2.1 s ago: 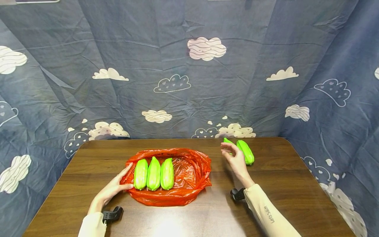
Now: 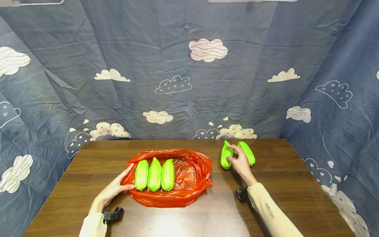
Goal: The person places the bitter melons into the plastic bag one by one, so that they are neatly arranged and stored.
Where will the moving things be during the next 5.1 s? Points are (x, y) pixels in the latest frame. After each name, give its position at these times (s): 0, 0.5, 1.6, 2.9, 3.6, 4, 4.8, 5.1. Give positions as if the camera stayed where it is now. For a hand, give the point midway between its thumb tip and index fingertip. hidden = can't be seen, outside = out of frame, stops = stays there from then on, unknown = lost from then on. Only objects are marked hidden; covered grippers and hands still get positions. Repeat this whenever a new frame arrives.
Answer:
green bitter melon: (226, 155) (226, 155) (225, 154) (204, 158) (193, 166) (186, 170) (181, 175) (180, 175)
right hand: (232, 151) (231, 152) (230, 150) (210, 154) (197, 163) (190, 167) (185, 172) (184, 173)

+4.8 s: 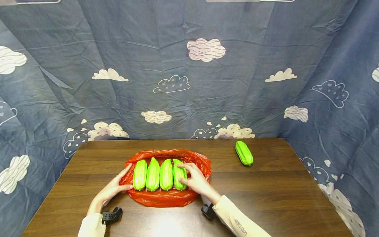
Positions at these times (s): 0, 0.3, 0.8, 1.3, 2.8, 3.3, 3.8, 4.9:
right hand: (184, 172) (182, 172) (185, 170) (197, 162) (231, 155) (237, 155) (245, 151) (256, 148)

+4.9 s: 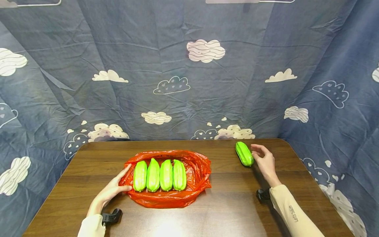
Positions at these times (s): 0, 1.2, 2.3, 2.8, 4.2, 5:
green bitter melon: (245, 153) (244, 153) (233, 154) (226, 156) (204, 161) (198, 168)
right hand: (256, 149) (247, 150) (239, 152) (232, 152) (211, 160) (204, 168)

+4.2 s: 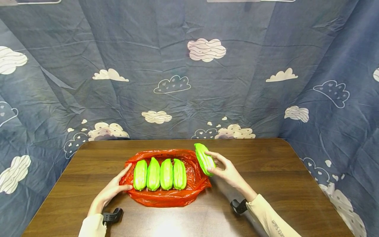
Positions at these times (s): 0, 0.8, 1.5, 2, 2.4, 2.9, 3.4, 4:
green bitter melon: (205, 160) (198, 168) (193, 171) stops
right hand: (212, 160) (204, 167) (198, 169) (198, 171) (197, 171) stops

